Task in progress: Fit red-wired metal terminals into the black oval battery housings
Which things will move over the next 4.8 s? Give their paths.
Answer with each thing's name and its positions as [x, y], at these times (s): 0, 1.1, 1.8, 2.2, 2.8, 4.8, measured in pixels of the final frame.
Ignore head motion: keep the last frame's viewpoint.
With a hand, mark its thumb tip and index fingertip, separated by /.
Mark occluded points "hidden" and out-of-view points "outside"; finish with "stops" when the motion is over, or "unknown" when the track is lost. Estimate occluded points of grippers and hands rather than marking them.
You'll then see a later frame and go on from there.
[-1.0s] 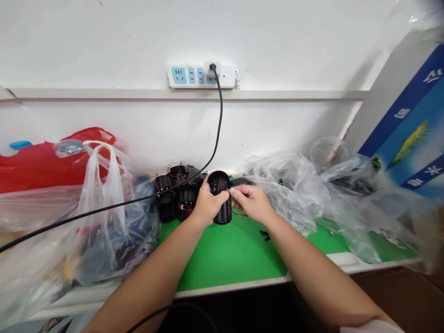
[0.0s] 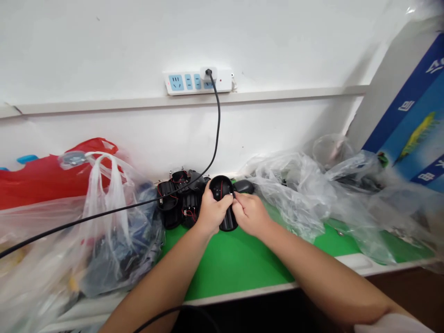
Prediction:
black oval battery housing: [223, 203] [249, 206] [258, 221] [262, 228] [260, 228] hidden
black oval battery housing: [243, 187] [243, 187] [239, 188] [239, 186] [252, 168] [237, 201]
left hand: [232, 195]/[224, 186] [260, 221]/[255, 206] [262, 241]/[260, 215] [264, 249]/[264, 221] [261, 249]/[262, 221] unknown
right hand: [235, 201]/[231, 206] [258, 175]/[239, 188] [250, 195]/[244, 179] [250, 187]/[244, 176] [257, 170]/[255, 172] [237, 196]/[234, 193]

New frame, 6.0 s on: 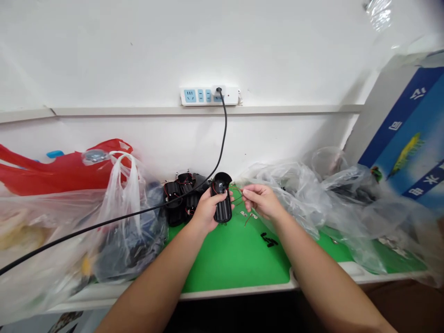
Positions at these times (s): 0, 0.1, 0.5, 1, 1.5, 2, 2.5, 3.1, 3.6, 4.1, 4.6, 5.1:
black oval battery housing: [222, 197] [218, 196] [213, 195] [232, 197] [234, 203] [224, 196] [220, 197] [222, 200] [221, 200] [221, 202] [220, 204] [222, 205]
thin metal pick tool: [248, 217] [247, 217] [239, 217] [243, 217] [246, 217] [249, 217] hidden hidden [248, 218] stops
left hand: [228, 194]/[225, 189] [223, 192]/[221, 187] [221, 188]/[215, 186] [234, 206]/[233, 188] [242, 203]/[238, 191] [231, 194]/[231, 190] [228, 195]/[230, 191] [221, 189]/[230, 193] [231, 201]/[229, 192] [230, 196]/[227, 193] [228, 196]/[229, 195] [230, 199]/[225, 194]
right hand: [244, 192]/[242, 193] [243, 192]/[241, 192] [232, 216]/[225, 212] [230, 204]/[229, 209] [233, 196]/[233, 202] [258, 215]/[257, 216] [273, 237]/[264, 234] [264, 232]/[258, 232] [260, 226]/[258, 228] [251, 210]/[246, 211] [246, 197]/[240, 190] [240, 200]/[236, 193]

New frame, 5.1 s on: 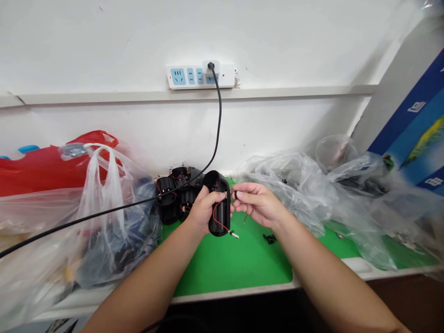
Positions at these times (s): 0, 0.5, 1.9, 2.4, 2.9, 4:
left hand: [227, 195]/[221, 189] [229, 195]/[220, 187] [230, 196]/[220, 182] [231, 198]/[221, 177] [232, 197]/[223, 185] [226, 194]/[216, 175]
right hand: [238, 196]/[233, 189] [235, 195]/[234, 192] [236, 197]/[234, 195] [233, 198]/[234, 197] [235, 197]/[235, 196] [229, 202]/[231, 211]

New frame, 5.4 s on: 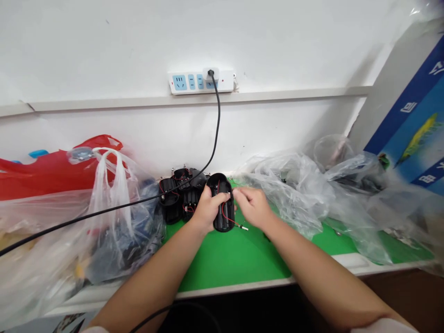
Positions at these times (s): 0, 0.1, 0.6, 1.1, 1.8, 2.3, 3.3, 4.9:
black oval battery housing: [221, 202] [228, 207] [241, 205] [243, 202] [261, 259] [245, 222] [222, 209] hidden
black oval battery housing: hidden hidden [222, 194] [222, 194] [221, 199] [237, 189] [252, 171] [242, 166]
left hand: [230, 195]/[223, 185] [237, 201]/[231, 192] [251, 224]/[250, 204] [253, 215]/[249, 203] [254, 287]/[260, 255] [248, 242]/[244, 218] [230, 221]/[217, 217] unknown
right hand: [235, 191]/[232, 200] [244, 180]/[235, 185] [246, 178]/[233, 186] [255, 176]/[232, 182] [230, 213]/[223, 207] [239, 198]/[241, 197] [251, 180]/[254, 180] [259, 180]/[260, 180]

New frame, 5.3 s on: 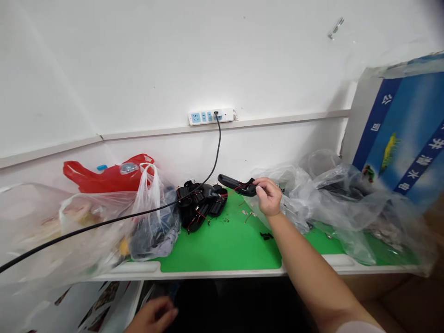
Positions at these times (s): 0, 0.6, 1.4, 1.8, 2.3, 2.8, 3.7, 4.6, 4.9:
black oval battery housing: [237, 185] [240, 193] [214, 181] [216, 181] [215, 184] [217, 191] [225, 199] stops
right hand: [259, 186]/[257, 190] [258, 191]/[255, 191] [234, 197]/[234, 204] [234, 201]/[235, 205] [235, 197]/[239, 201] [236, 207]/[237, 211] [266, 234]/[265, 232] [253, 226]/[248, 231] [256, 225]/[250, 228]

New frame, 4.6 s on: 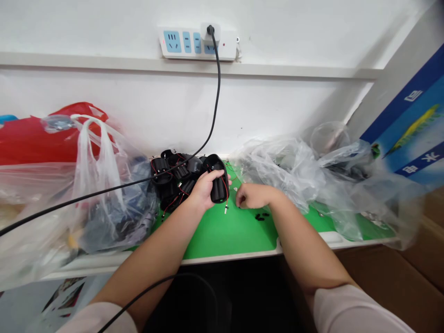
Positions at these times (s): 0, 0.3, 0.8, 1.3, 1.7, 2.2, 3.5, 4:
small black plastic plug: hidden [240, 209] [237, 203] [232, 179] stops
left hand: [223, 172]/[226, 174] [224, 173]/[226, 174] [226, 177]/[224, 174] [225, 177]/[220, 171] [228, 178]/[220, 171] [225, 178]/[222, 173] [226, 177]/[220, 170] [229, 178]/[220, 167]
right hand: [245, 207]/[238, 211] [248, 205]/[241, 208] [243, 206]/[242, 208] [236, 182]/[233, 181] [232, 179]/[232, 179] [234, 179]/[228, 180] [231, 177]/[232, 177] [229, 177]/[231, 178]

